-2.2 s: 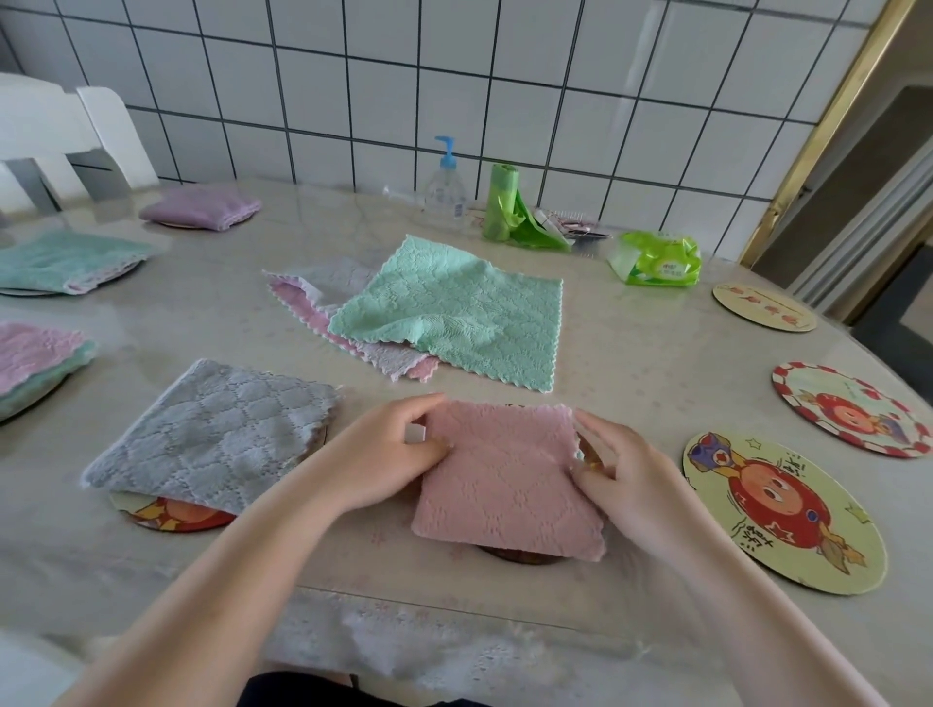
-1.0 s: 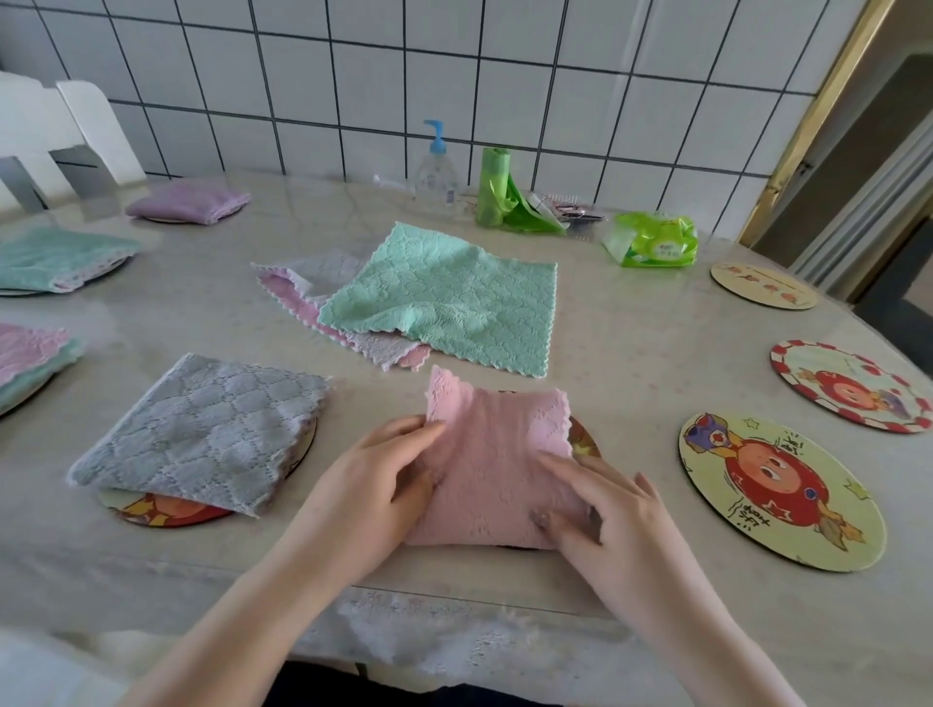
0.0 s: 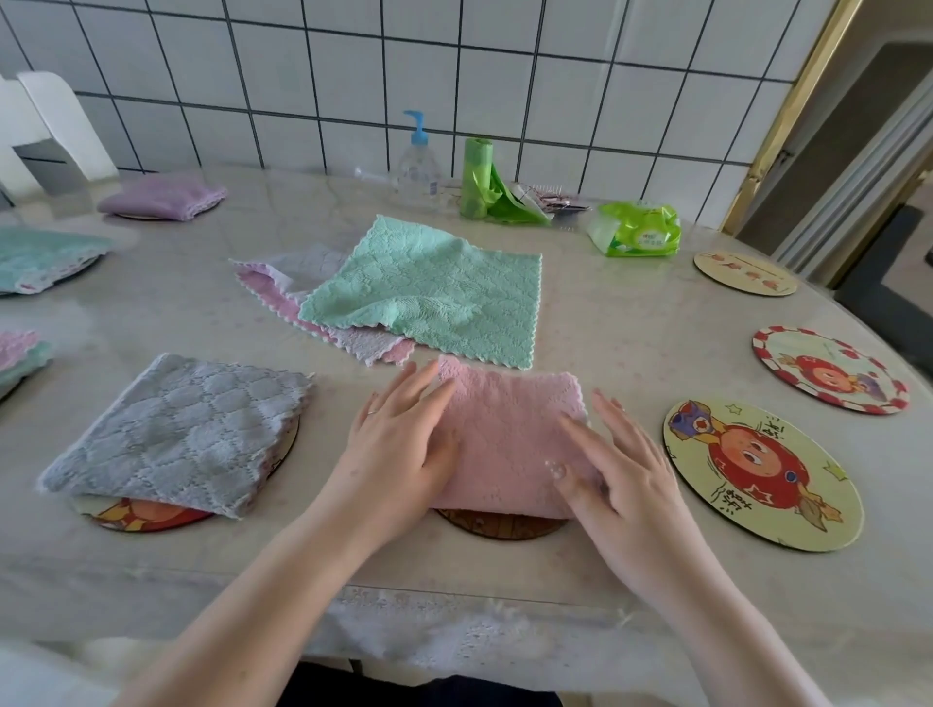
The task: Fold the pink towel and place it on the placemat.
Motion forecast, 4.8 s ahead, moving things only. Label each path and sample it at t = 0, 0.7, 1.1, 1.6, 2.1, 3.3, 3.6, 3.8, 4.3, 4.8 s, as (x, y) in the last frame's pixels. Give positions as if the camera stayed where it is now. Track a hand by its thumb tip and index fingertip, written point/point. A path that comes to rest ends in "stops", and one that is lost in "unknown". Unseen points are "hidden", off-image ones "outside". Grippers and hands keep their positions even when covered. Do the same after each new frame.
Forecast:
pink towel with green backing: (506, 440) (511, 422) stops
pink and mint green towel: (434, 289) (434, 289) (441, 260) (503, 122) (651, 24) (705, 328) (693, 333) (689, 336) (693, 321) (696, 325)
left hand: (453, 425)/(458, 361) (426, 357)/(406, 330) (363, 320)/(352, 323) (375, 120)/(396, 79) outside (560, 309)/(551, 298) (553, 314)/(543, 307) (559, 311)/(539, 307) (696, 364)/(671, 350) (679, 398)/(661, 372)
right hand: (543, 466)/(550, 404) (515, 359)/(505, 354) (479, 337)/(481, 337) (642, 131)/(629, 120) outside (778, 318)/(779, 327) (763, 315)/(759, 322) (752, 315)/(747, 321) (700, 361)/(676, 344) (731, 346)/(711, 331)

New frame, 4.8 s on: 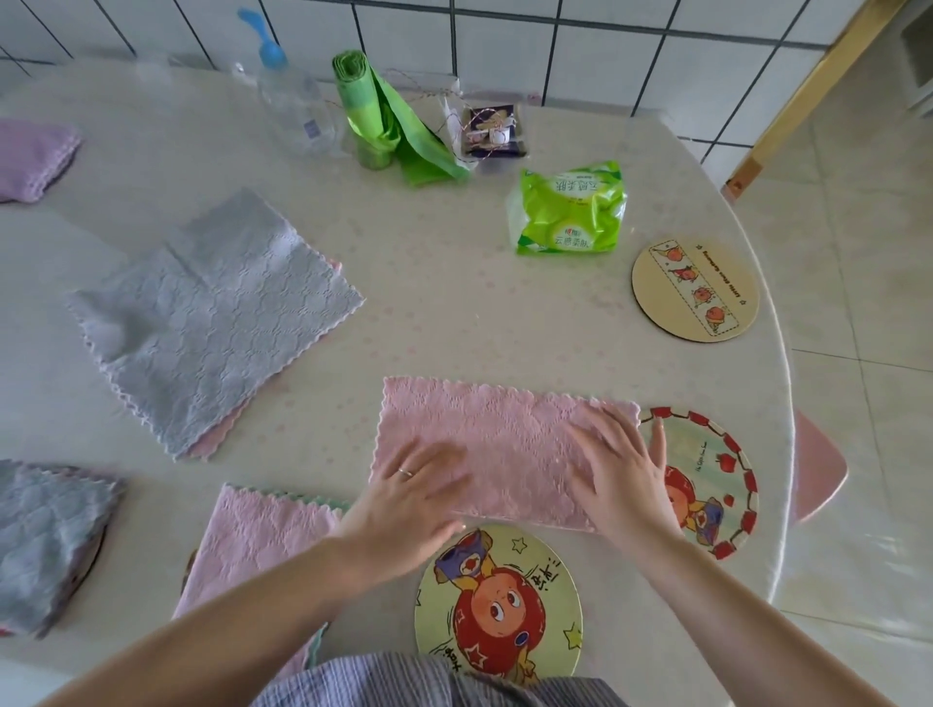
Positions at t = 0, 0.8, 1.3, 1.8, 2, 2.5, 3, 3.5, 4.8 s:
pink and mint green towel: (507, 452) (503, 442) (502, 490) (491, 490) (489, 499) (490, 523) (492, 459) (490, 457) (499, 455)
left hand: (467, 526)/(475, 477) (466, 508)/(470, 503) (420, 482)/(428, 452) (440, 514)/(437, 456) (424, 549)/(430, 501) (401, 594)/(437, 576) (435, 463)/(424, 495) (431, 450)/(426, 460) (478, 476)/(452, 409)
right hand: (562, 459)/(564, 419) (523, 384)/(528, 384) (532, 463)/(502, 420) (532, 520)/(523, 471) (537, 558)/(532, 510) (556, 601)/(523, 578) (555, 490)/(544, 489) (543, 450)/(542, 461) (521, 456)/(544, 401)

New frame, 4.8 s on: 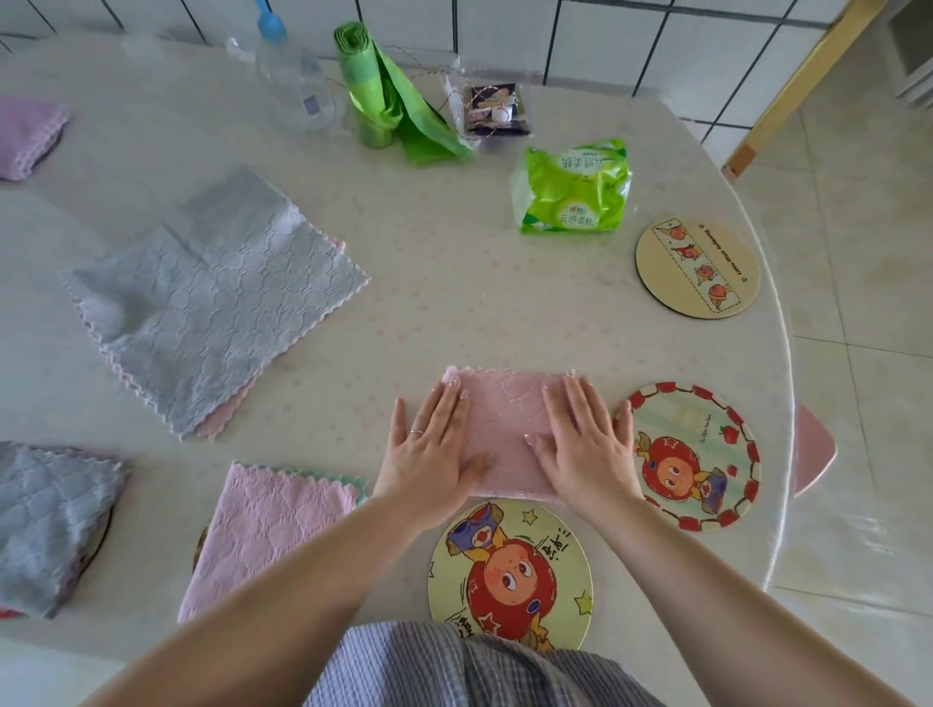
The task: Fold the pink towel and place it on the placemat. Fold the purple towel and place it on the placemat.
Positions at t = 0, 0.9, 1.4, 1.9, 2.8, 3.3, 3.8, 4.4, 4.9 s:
pink and mint green towel: (506, 433) (511, 488) (516, 584) (508, 582) (513, 531) stops
left hand: (489, 450)/(462, 385) (452, 482)/(443, 430) (458, 590)/(454, 518) (454, 592)/(466, 520) (171, 456)/(195, 436) (136, 443)/(179, 419) (144, 407)/(186, 393) (151, 399)/(187, 388) (104, 284)/(131, 289)
right hand: (531, 430)/(552, 377) (552, 482)/(544, 487) (565, 587)/(567, 610) (560, 593)/(571, 524) (245, 444)/(242, 424) (185, 447)/(179, 425) (176, 420)/(166, 385) (172, 398)/(198, 402) (214, 276)/(202, 290)

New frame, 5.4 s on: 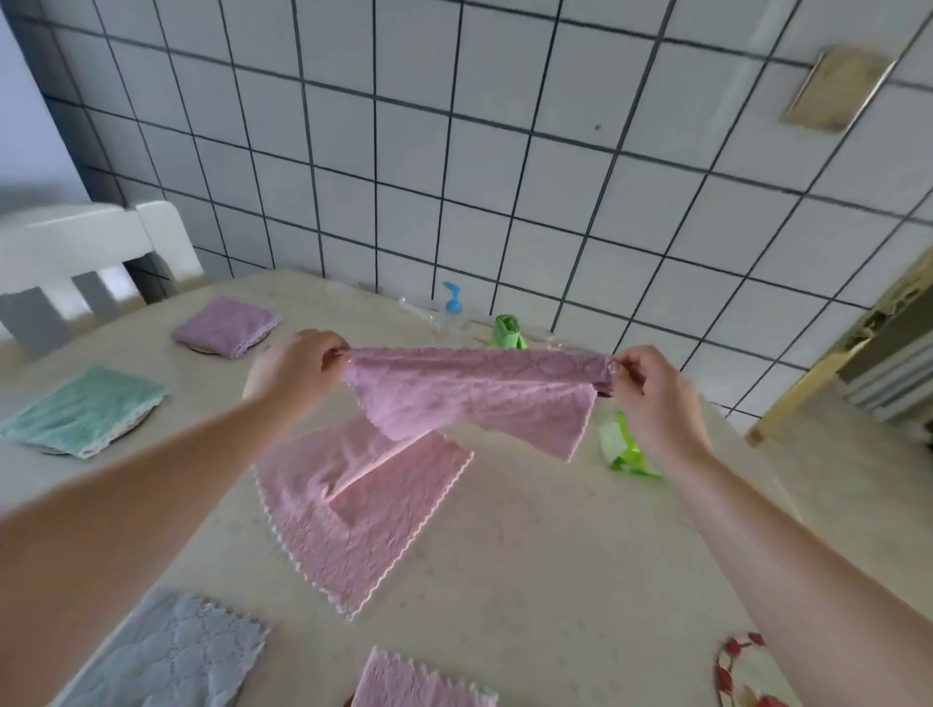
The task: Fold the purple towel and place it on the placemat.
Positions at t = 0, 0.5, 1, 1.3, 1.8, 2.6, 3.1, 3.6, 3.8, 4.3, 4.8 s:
purple towel with grey backing: (478, 394) (585, 388) (618, 478) (613, 616) (598, 584) (587, 579) (589, 575) (591, 574) (586, 575) (590, 582) (572, 577)
left hand: (341, 352)/(344, 352) (495, 281)/(499, 282) (514, 469)/(523, 474) (494, 621)/(497, 638) (501, 533)/(500, 545) (502, 509)/(484, 509) (594, 603)/(580, 565) (592, 652)/(600, 608) (610, 646)/(607, 627) (556, 616)/(559, 606) (516, 590)/(535, 587)
right hand: (611, 365)/(608, 366) (775, 334)/(754, 348) (776, 530)/(779, 528) (756, 670)/(774, 684) (700, 550)/(700, 560) (674, 530)/(678, 527) (610, 598)/(607, 566) (637, 573)/(632, 547) (601, 523)/(589, 523) (618, 542)/(607, 540) (631, 607)/(622, 596)

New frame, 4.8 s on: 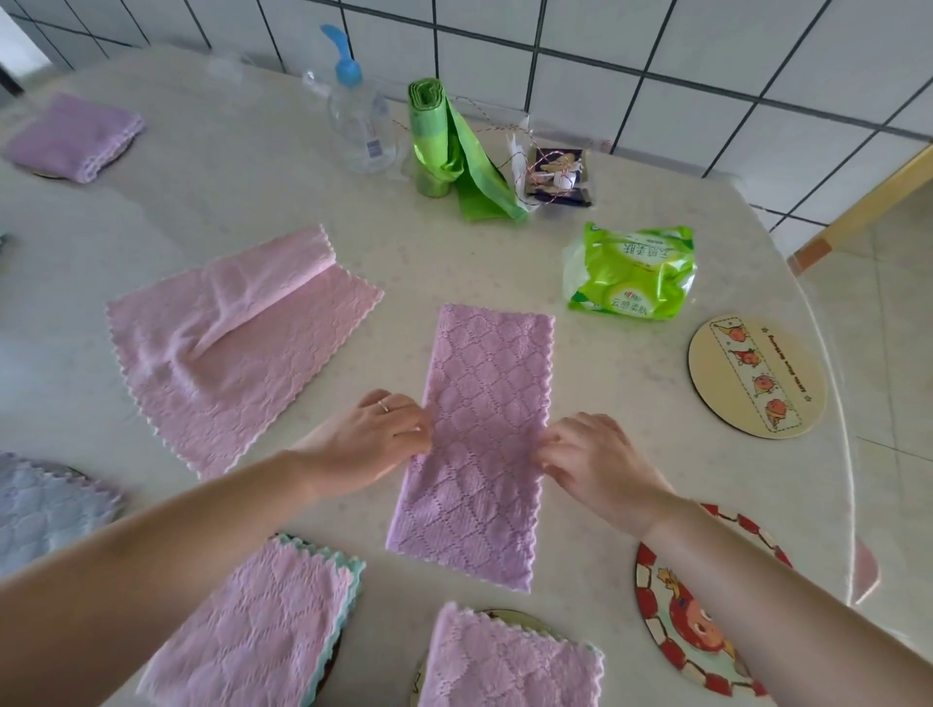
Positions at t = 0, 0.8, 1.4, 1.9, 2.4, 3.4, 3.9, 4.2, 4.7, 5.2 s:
purple towel with grey backing: (481, 442) (480, 471) (486, 448) (491, 454) (487, 454) (491, 452) (495, 450) (487, 449) (484, 447) (517, 492)
left hand: (409, 456)/(428, 454) (388, 488)/(418, 473) (431, 452)/(427, 412) (447, 456)/(449, 410) (445, 395)/(445, 389) (449, 425)/(450, 384) (459, 437)/(464, 396) (470, 447)/(462, 401) (425, 446)/(413, 410) (457, 499)/(456, 492)
right hand: (546, 476)/(534, 466) (540, 498)/(533, 503) (535, 454)/(542, 425) (527, 449)/(547, 406) (541, 406)/(544, 404) (542, 406)/(540, 406) (518, 396)/(514, 366) (487, 452)/(501, 411) (544, 463)/(567, 427) (582, 511)/(571, 525)

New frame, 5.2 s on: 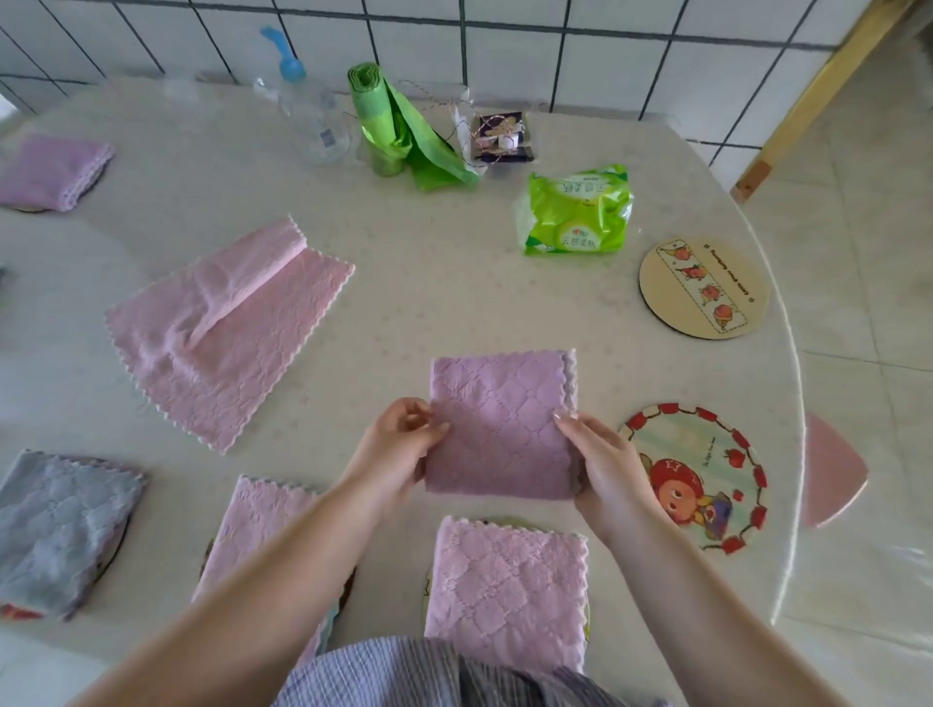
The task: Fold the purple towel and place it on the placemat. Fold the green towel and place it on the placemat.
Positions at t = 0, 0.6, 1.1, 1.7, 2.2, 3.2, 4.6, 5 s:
purple towel with grey backing: (501, 426) (675, 479) (676, 480) (700, 473) stops
green towel with pink backing: (226, 331) (226, 331) (226, 331) (226, 331) (226, 331) (215, 281) (248, 292) (277, 405)
left hand: (442, 429)/(438, 419) (627, 491)/(649, 451) (632, 490)/(649, 441) (569, 463)/(576, 453) (155, 456)/(185, 445) (130, 332)/(123, 283) (99, 301)/(114, 299) (170, 379)/(170, 373)
right hand: (550, 417)/(542, 430) (749, 511)/(744, 471) (755, 503)/(750, 466) (617, 487)/(603, 458) (227, 479)/(234, 445) (206, 309)/(202, 271) (337, 317)/(323, 314) (374, 403)/(360, 405)

